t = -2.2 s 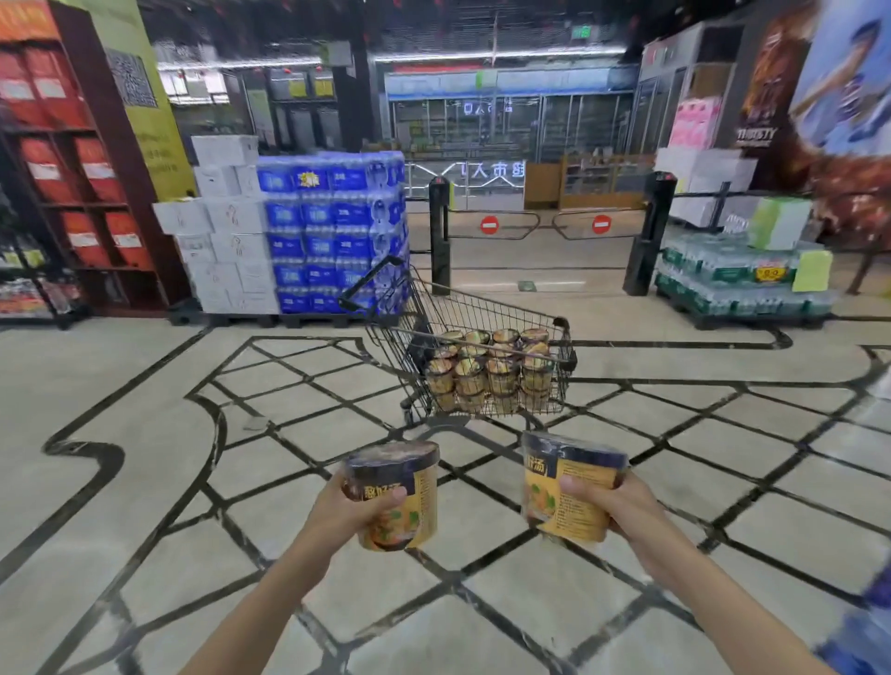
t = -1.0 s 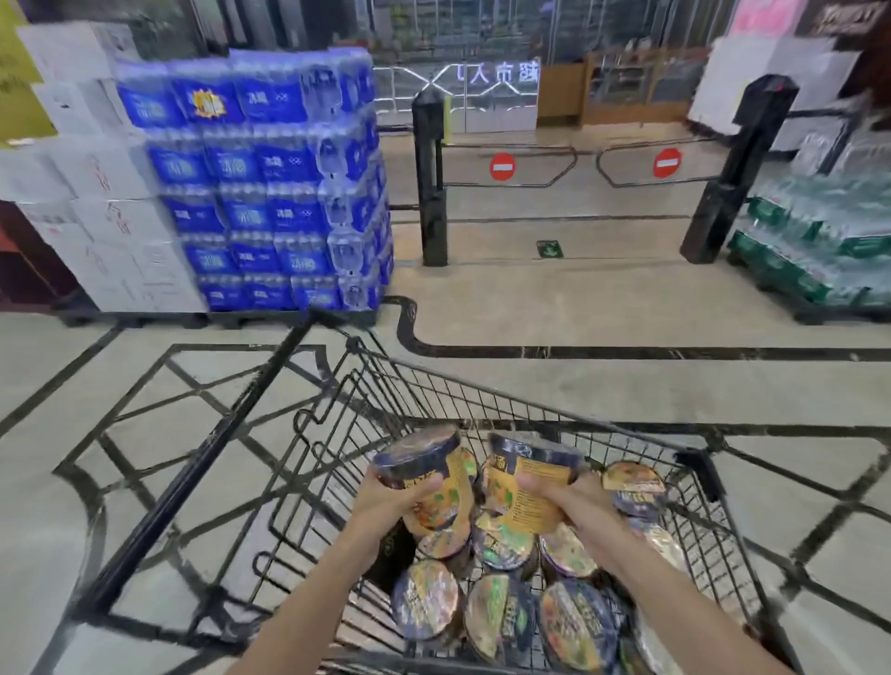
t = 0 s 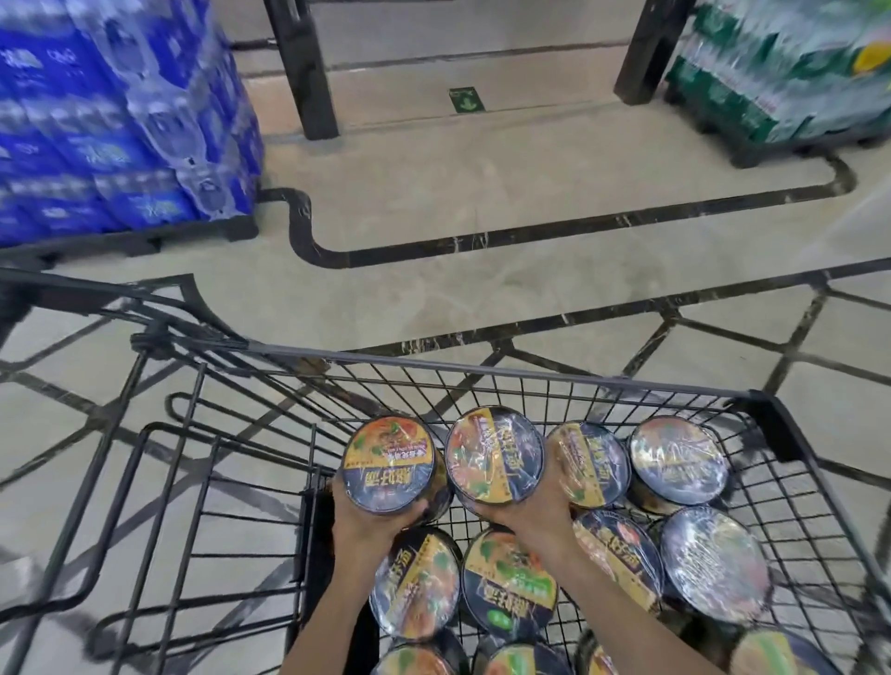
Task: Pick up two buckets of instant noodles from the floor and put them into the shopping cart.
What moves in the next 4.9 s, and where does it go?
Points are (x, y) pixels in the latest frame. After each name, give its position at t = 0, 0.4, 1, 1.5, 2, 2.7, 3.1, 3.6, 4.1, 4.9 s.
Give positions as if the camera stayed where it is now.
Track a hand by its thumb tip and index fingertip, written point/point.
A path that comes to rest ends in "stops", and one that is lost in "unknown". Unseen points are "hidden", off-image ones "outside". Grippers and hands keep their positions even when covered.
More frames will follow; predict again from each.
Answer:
yellow instant noodle bucket with dark lid: (388, 466) (390, 462) (379, 450) stops
yellow instant noodle bucket with dark lid: (494, 458) (490, 456) (497, 475) stops
left hand: (435, 512)/(364, 465) (418, 509)/(352, 456) (502, 506)/(485, 446) outside unknown
right hand: (468, 516)/(516, 435) (474, 517)/(519, 436) (609, 520)/(620, 433) outside unknown

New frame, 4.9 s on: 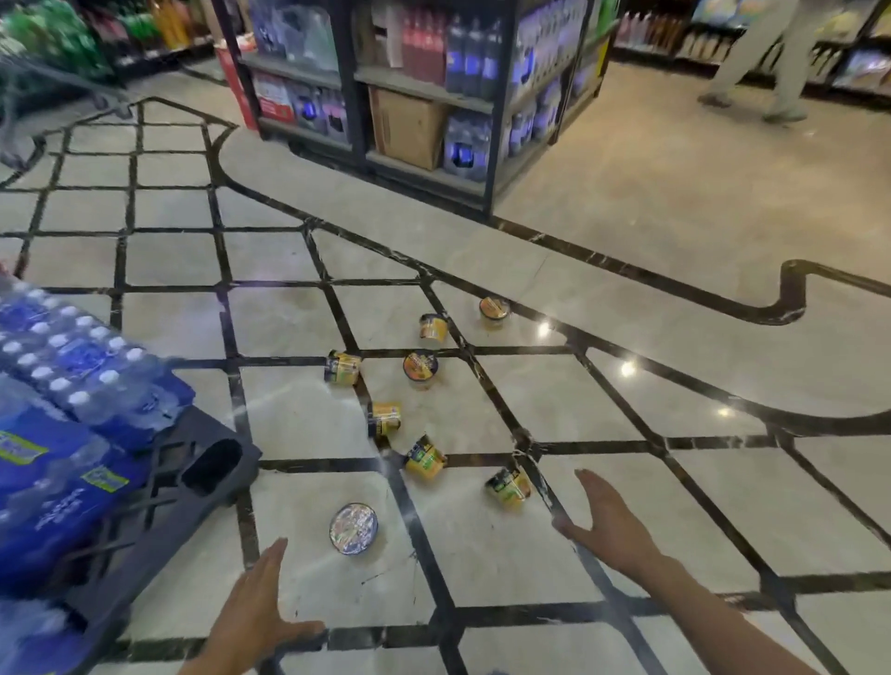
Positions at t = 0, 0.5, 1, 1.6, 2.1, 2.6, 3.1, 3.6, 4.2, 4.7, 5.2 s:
yellow instant noodle bucket with dark lid: (354, 529) (354, 529) (355, 522) (213, 498) hidden hidden hidden hidden hidden hidden hidden
yellow noodle bucket with green label: (508, 486) (506, 486) (514, 480) (400, 392) outside hidden hidden hidden hidden hidden hidden
right hand: (545, 509)/(580, 462) (486, 510)/(521, 474) (493, 499)/(523, 477) (383, 411)/(396, 396) outside unknown

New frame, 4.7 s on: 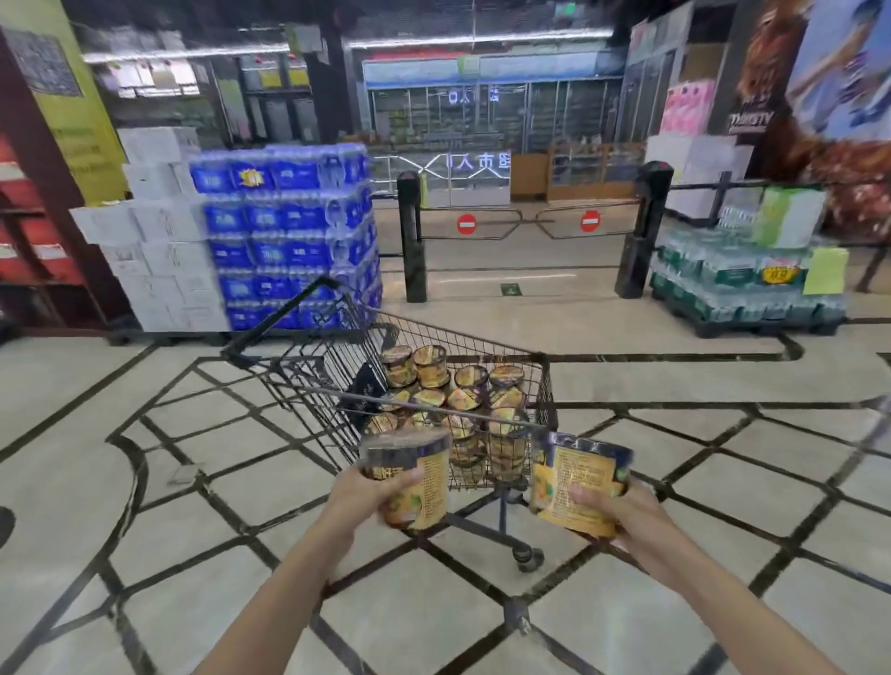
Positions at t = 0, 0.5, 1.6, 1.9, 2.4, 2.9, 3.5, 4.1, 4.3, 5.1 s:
yellow instant noodle bucket with dark lid: (408, 477) (436, 332) (465, 361) (467, 364) (466, 366) (466, 351) (466, 351) hidden hidden hidden
yellow noodle bucket with green label: (579, 484) (517, 333) (505, 356) (505, 360) (502, 354) (501, 356) (501, 356) hidden hidden hidden
left hand: (431, 471)/(401, 460) (450, 312)/(428, 329) (477, 364)/(462, 362) (481, 365)/(456, 364) (479, 367)/(450, 369) (466, 309)/(464, 310) (509, 292)/(522, 275) (708, 448)/(746, 471) outside unknown
right hand: (577, 516)/(571, 476) (508, 333)/(518, 340) (489, 365)/(511, 363) (495, 376)/(512, 360) (490, 370)/(511, 354) (508, 315)/(514, 303) (548, 305)/(556, 296) (711, 616)/(779, 590) outside unknown

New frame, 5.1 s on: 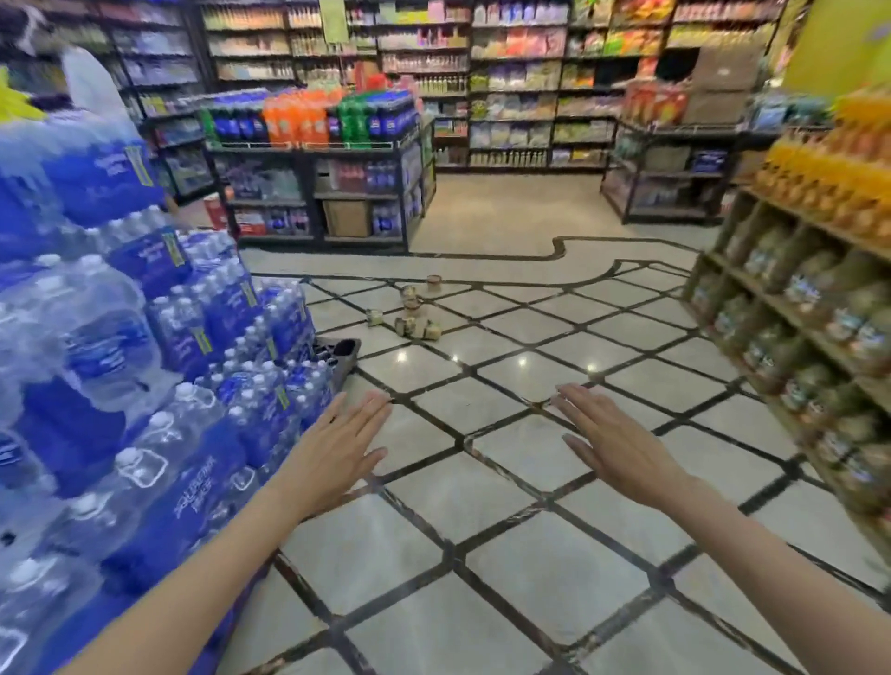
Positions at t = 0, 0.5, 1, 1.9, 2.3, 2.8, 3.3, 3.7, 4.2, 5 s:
yellow noodle bucket with green label: (405, 327) (405, 327) (405, 327) (405, 327) (405, 327) (405, 327) (406, 322) (403, 324) (372, 270) (365, 216)
yellow noodle bucket with green label: (430, 331) (430, 331) (430, 331) (430, 331) (430, 331) (430, 331) (431, 337) (431, 338) (401, 269) (349, 215)
left hand: (387, 437)/(375, 410) (420, 308)/(411, 300) (413, 255)/(400, 258) (398, 225)/(388, 228) (405, 269)/(399, 261) (413, 327)/(405, 315) (404, 329)/(405, 315) (411, 318)/(399, 327) (381, 264)/(366, 272) (368, 210)/(358, 222)
right hand: (564, 431)/(558, 401) (545, 304)/(545, 295) (514, 249)/(515, 246) (455, 227)/(454, 217) (437, 253)/(439, 258) (427, 323)/(432, 317) (428, 331)/(430, 322) (427, 331)/(432, 325) (399, 262)/(404, 258) (367, 201)/(349, 198)

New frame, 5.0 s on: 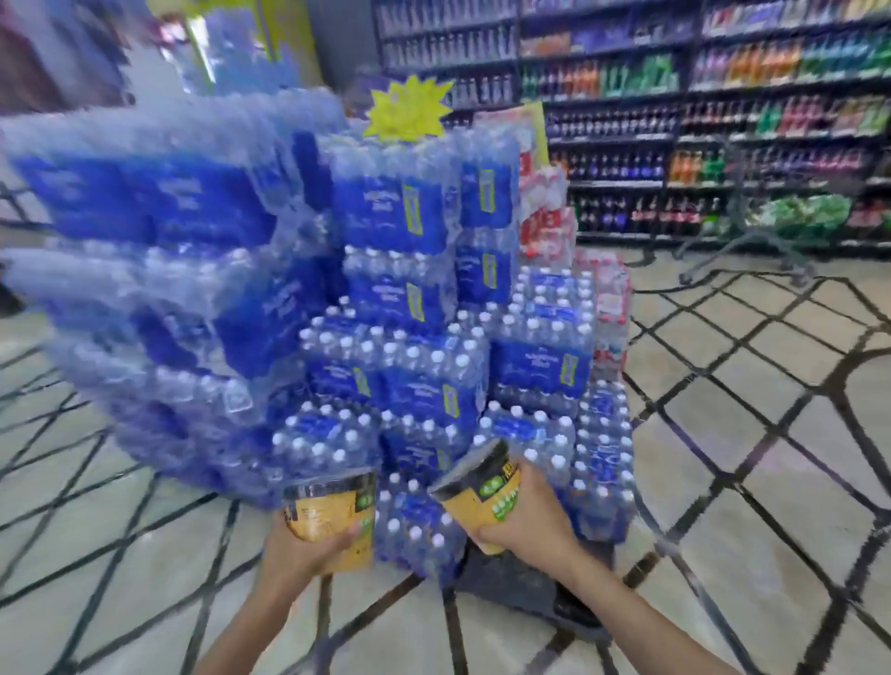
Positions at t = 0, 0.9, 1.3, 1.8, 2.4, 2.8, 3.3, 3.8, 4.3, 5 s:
yellow noodle bucket with green label: (331, 520) outside outside outside outside outside outside outside outside outside
yellow noodle bucket with green label: (482, 495) outside outside outside outside outside outside outside outside outside
left hand: (371, 530)/(335, 508) outside outside outside outside outside outside outside outside outside
right hand: (463, 530)/(495, 477) outside outside outside outside outside outside outside outside outside

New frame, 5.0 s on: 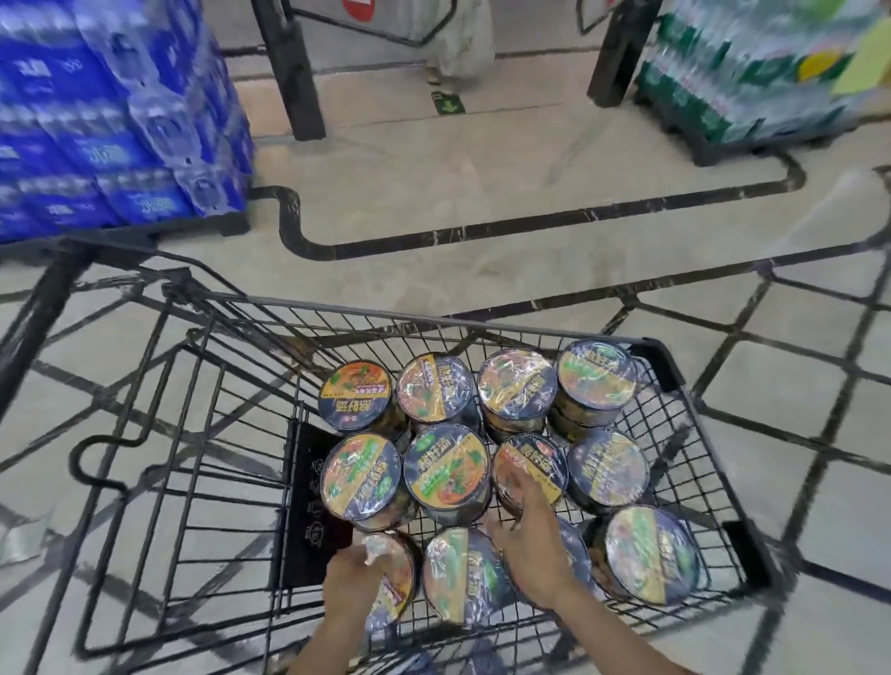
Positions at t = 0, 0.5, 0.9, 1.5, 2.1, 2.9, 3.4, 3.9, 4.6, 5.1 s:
left hand: (404, 556)/(391, 572) (786, 596)/(787, 540) unknown
right hand: (482, 522)/(507, 464) outside unknown

